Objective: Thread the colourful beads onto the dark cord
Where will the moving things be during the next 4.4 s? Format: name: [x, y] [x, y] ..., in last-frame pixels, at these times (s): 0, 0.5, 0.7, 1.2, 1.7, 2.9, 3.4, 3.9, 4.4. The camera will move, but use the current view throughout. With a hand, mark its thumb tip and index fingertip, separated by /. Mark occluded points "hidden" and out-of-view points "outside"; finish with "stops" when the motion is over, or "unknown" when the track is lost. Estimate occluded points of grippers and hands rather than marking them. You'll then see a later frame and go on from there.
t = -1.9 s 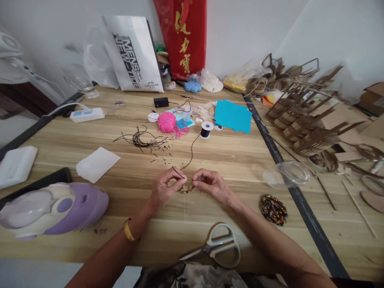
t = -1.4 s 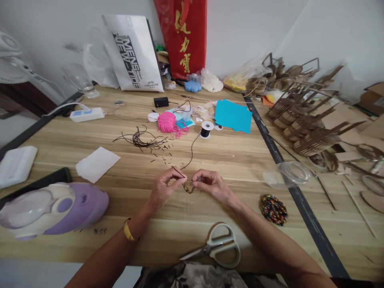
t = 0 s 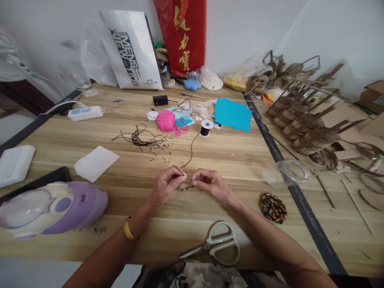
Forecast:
left hand: [187, 178]/[184, 179] [186, 176]/[182, 179] [186, 177]/[183, 180] [187, 178]/[184, 180] [190, 184]/[188, 185] [193, 185]/[190, 184] [192, 185]/[190, 185] [192, 183]/[189, 186] [189, 178]/[188, 181]
right hand: [192, 183]/[193, 184] [191, 183]/[193, 185] [191, 183]/[193, 185] [191, 183]/[193, 184] [189, 186]/[189, 184] [192, 181]/[194, 182] [192, 179]/[194, 181] [191, 181]/[193, 179] [193, 179]/[192, 174]

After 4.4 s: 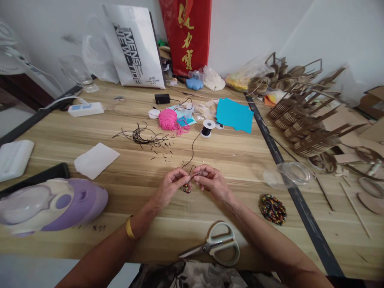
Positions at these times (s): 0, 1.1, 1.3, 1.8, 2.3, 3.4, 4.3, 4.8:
left hand: [191, 178]/[189, 181] [192, 179]/[191, 182] [191, 179]/[190, 182] [191, 179]/[191, 181] [194, 181]/[192, 183] [195, 184]/[194, 183] [193, 181]/[196, 185] [195, 180]/[193, 182]
right hand: [195, 179]/[194, 173] [194, 176]/[196, 176] [196, 175]/[197, 174] [194, 177]/[193, 175] [193, 179]/[192, 176] [195, 181]/[198, 183] [196, 177]/[198, 179] [194, 177]/[198, 178]

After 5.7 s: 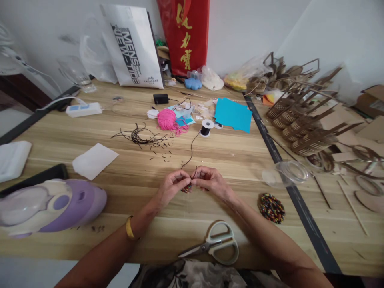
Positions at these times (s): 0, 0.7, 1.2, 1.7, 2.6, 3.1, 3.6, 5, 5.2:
colourful beaded bracelet: [187, 188] [187, 186] [195, 200] [196, 206] [197, 208] [197, 209] [197, 206] [202, 201] [201, 199]
dark cord: [190, 159] [190, 160] [185, 164] [183, 167] [188, 162] [176, 158] [175, 163] stops
left hand: [192, 180]/[190, 182] [189, 175]/[194, 181] [192, 179]/[206, 193] [205, 202]/[204, 210] [191, 175]/[190, 177] [170, 160]/[169, 158] [190, 175]/[193, 174] [204, 212]/[200, 204] [202, 210]/[199, 206]
right hand: [191, 181]/[195, 181] [193, 178]/[195, 181] [197, 182]/[201, 183] [202, 189]/[203, 190] [198, 194]/[194, 196] [199, 195]/[197, 197] [202, 193]/[199, 194] [206, 188]/[203, 188] [208, 188]/[204, 188]

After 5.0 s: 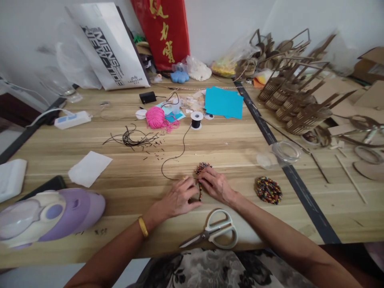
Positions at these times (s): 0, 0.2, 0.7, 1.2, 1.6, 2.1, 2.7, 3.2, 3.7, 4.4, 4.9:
colourful beaded bracelet: [197, 193] [197, 191] [192, 183] [193, 179] [192, 181] [194, 181] [202, 183] [200, 180] [198, 182] [196, 179] [198, 178]
dark cord: [164, 163] [164, 162] [166, 160] [167, 159] [167, 159] [168, 158] [172, 158] stops
left hand: [201, 203]/[197, 196] [199, 202]/[195, 199] [188, 185]/[188, 186] [188, 182]/[188, 183] [188, 186]/[186, 187] [190, 184]/[188, 185] [196, 189]/[192, 190] [193, 185]/[190, 187] [196, 180]/[200, 181] [191, 185]/[205, 182] [193, 186]/[205, 182]
right hand: [200, 180]/[197, 180] [202, 180]/[199, 180] [203, 185]/[198, 184] [205, 179]/[202, 178] [205, 180]/[203, 180] [205, 179]/[203, 181] [214, 182]/[212, 184] [212, 179]/[211, 182] stops

